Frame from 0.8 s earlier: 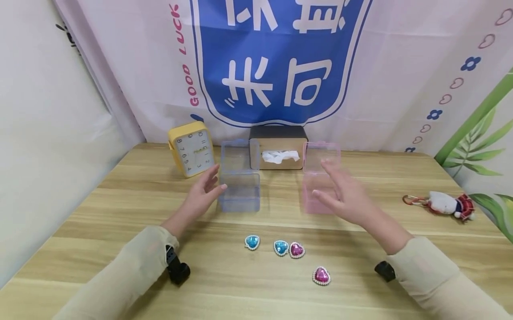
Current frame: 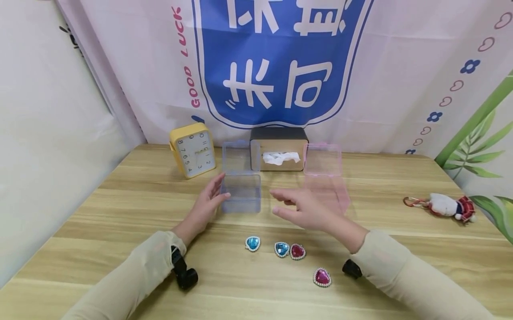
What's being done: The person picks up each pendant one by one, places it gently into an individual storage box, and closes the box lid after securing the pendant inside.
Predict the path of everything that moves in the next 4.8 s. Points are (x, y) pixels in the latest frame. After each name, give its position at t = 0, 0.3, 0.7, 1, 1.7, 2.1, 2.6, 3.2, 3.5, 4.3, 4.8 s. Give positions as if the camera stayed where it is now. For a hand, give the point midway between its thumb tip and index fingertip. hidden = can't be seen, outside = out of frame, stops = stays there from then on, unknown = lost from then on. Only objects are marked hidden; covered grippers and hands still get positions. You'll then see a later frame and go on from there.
blue heart pendant: (253, 244) (253, 244) (253, 244) (251, 243) (250, 240) (251, 237) (253, 239) (255, 224) (255, 213) (252, 190) (249, 190)
right hand: (264, 200) (250, 214) (241, 234) (239, 241) (242, 240) (244, 239) (244, 235) (246, 219) (247, 208) (245, 185) (242, 185)

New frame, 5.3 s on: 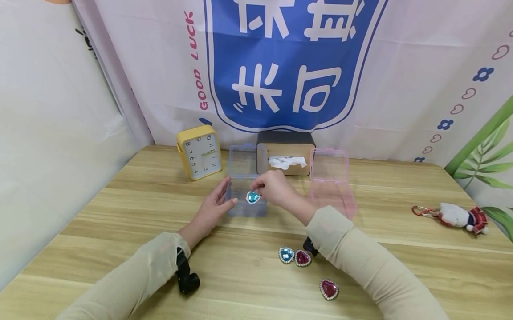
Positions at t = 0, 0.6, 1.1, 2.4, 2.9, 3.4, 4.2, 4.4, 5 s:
blue heart pendant: (253, 196) (258, 210) stops
blue heart pendant: (287, 255) (287, 255) (287, 255) (286, 255) (284, 254) (284, 254) (282, 247) (281, 244) (280, 235)
right hand: (246, 192) (246, 186) (251, 205) (280, 251) (278, 253) (277, 254) (276, 245) (276, 241) (274, 231)

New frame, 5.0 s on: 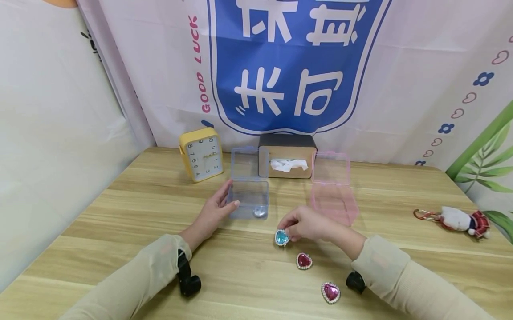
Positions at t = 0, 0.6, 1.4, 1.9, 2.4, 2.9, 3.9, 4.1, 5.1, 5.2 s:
blue heart pendant: (282, 237) (276, 229) (270, 212) (265, 203) (262, 195) (258, 194) (255, 198) stops
right hand: (275, 233) (271, 224) (266, 209) (262, 199) (259, 192) (255, 191) (260, 190) (264, 187) (302, 215) (305, 223)

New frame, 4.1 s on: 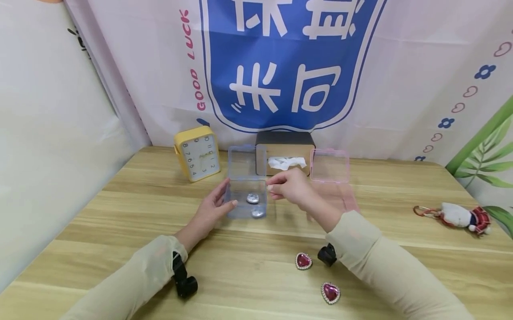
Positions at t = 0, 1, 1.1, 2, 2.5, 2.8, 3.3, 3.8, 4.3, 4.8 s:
pink heart pendant: (303, 261) (303, 261) (303, 261) (304, 260) (304, 261) (303, 260) (302, 260) (303, 259) (310, 253) (320, 238)
left hand: (225, 189) (273, 176) (283, 178) (310, 190) stops
right hand: (261, 187) (300, 215) (303, 223) (295, 251) (297, 256) (296, 255) (295, 258) (298, 258) (304, 248) (312, 233)

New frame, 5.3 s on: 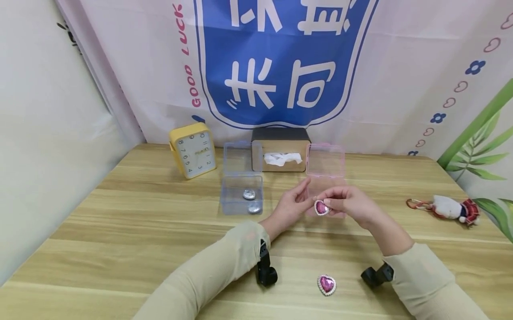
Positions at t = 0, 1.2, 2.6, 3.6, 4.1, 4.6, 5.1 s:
right hand: (314, 202) (316, 189) (321, 211) (316, 269) (318, 279) (320, 279) (320, 275)

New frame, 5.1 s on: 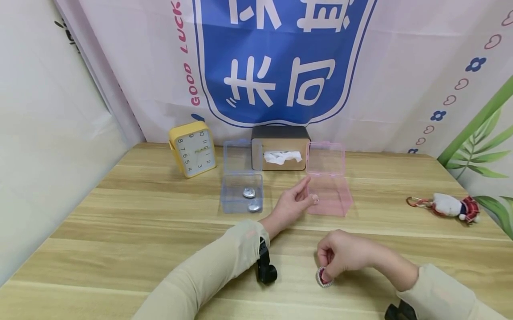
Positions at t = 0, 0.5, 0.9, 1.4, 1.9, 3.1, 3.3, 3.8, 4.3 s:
pink heart pendant: (324, 277) (324, 270) (326, 257) (329, 229) (334, 200) (327, 199) (325, 200) (329, 203) (329, 203)
right hand: (320, 273) (314, 265) (316, 250) (321, 223) (329, 196) (323, 194) (323, 194) (326, 184) (337, 161)

